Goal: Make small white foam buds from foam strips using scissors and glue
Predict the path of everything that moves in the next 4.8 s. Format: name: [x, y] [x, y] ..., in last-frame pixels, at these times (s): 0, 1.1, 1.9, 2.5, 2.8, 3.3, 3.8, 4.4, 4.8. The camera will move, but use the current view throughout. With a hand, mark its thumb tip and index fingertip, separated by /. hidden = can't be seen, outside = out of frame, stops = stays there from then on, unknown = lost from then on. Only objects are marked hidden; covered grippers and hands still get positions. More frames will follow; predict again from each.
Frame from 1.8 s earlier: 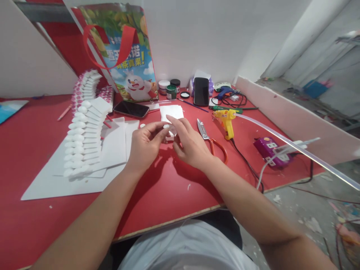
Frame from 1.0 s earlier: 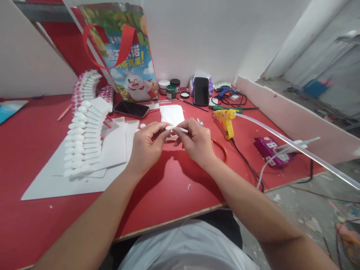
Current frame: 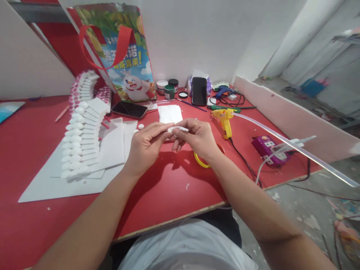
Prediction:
small white foam bud: [174, 130] [168, 126] [172, 134] [169, 128] [170, 129] [169, 127] [143, 133] [167, 129] [169, 130]
left hand: [173, 132]/[178, 126] [173, 127]/[170, 126] [172, 135]/[175, 130] [173, 130]/[172, 128] [175, 130]/[172, 127] [171, 129]/[169, 123] [151, 138]/[147, 134] [170, 131]/[169, 127] [171, 131]/[170, 128]
right hand: [171, 129]/[175, 131] [172, 128]/[172, 131] [170, 134]/[174, 139] [169, 130]/[172, 133] [174, 133]/[175, 136] [173, 122]/[174, 125] [190, 107]/[177, 126] [167, 132]/[173, 130] [171, 124]/[176, 131]

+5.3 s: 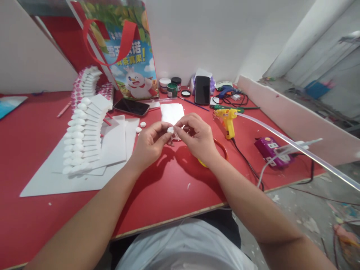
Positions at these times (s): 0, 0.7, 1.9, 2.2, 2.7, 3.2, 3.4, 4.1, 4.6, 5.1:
left hand: [177, 132]/[175, 131] [175, 127]/[173, 126] [173, 131]/[176, 127] [176, 131]/[176, 129] [181, 139]/[178, 137] [175, 133]/[172, 129] [177, 136]/[174, 131] [177, 128]/[175, 127] [175, 129]/[171, 127] [184, 134]/[180, 133]
right hand: [176, 127]/[177, 130] [174, 129]/[171, 129] [174, 133]/[176, 139] [176, 133]/[178, 139] [179, 136]/[179, 141] [172, 123]/[180, 134] [168, 130]/[179, 135] [170, 131]/[179, 137] [174, 132]/[180, 135] [173, 124]/[183, 132]

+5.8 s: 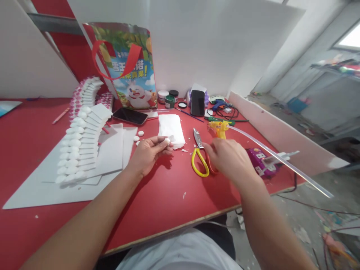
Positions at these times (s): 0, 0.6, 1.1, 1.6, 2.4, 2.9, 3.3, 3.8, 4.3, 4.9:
yellow hot glue gun: [219, 129] [219, 129] [198, 136] [193, 140] [191, 141] [193, 140] [192, 140] [211, 131] [217, 126] [218, 132]
left hand: [174, 141]/[171, 140] [171, 140]/[167, 140] [169, 139]/[164, 140] [171, 140]/[167, 140] [168, 138]/[165, 140] [169, 138]/[166, 139] [166, 136]/[164, 138] [170, 139]/[168, 139] [172, 143]/[169, 144] [172, 143]/[172, 141]
right hand: [206, 145]/[213, 155] [214, 136]/[218, 140] [192, 138]/[191, 153] [187, 142]/[193, 158] [184, 143]/[193, 160] [186, 141]/[196, 159] [185, 142]/[196, 158] [202, 131]/[204, 143] [210, 130]/[214, 130] [208, 148]/[210, 150]

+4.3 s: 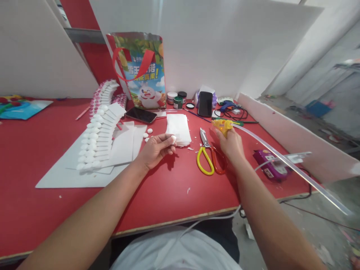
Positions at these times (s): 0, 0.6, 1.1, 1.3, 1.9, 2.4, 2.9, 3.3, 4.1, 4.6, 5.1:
left hand: [177, 139]/[175, 141] [178, 139]/[178, 138] [177, 137]/[176, 137] [179, 137]/[176, 137] [178, 138]/[178, 136] [179, 139]/[178, 139] [178, 139]/[177, 141] [178, 139]/[174, 140] [178, 140]/[173, 141] [174, 134]/[171, 135] [176, 134]/[171, 137]
right hand: [216, 130]/[220, 131] [213, 147]/[216, 150] [181, 137]/[178, 135] [181, 137]/[178, 134] [181, 138]/[178, 135] [182, 140]/[176, 139] [180, 141]/[172, 140] [179, 141]/[170, 138] [177, 143]/[171, 141] [179, 138]/[172, 127] [178, 141]/[169, 130]

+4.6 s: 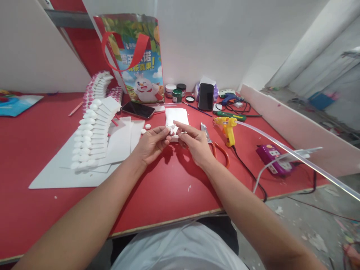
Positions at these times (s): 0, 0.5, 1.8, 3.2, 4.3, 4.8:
left hand: [174, 129]/[170, 131] [176, 130]/[171, 132] [177, 132]/[174, 131] [178, 134]/[173, 139] [176, 131]/[171, 137] [174, 130]/[169, 136]
right hand: [179, 134]/[172, 122] [178, 137]/[168, 125] [182, 133]/[172, 125] [177, 138]/[170, 134] [178, 138]/[170, 132] [180, 131]/[178, 128]

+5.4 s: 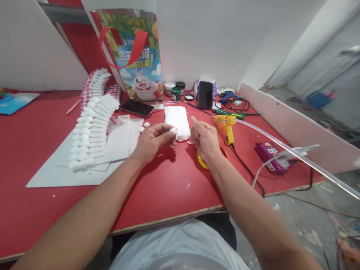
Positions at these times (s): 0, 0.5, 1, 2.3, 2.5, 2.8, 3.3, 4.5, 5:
scissors with yellow and red handles: [207, 151] [207, 151] [207, 151] [207, 151] [207, 151] [207, 151] [213, 146] [203, 155] [208, 154]
right hand: [191, 115]/[201, 136] [173, 131]/[174, 129] [173, 131]/[176, 130] [202, 135]/[196, 130] [208, 144]/[204, 135] [207, 150]/[214, 140] [214, 155]/[214, 145] [191, 161]/[201, 152] [198, 152]/[206, 152]

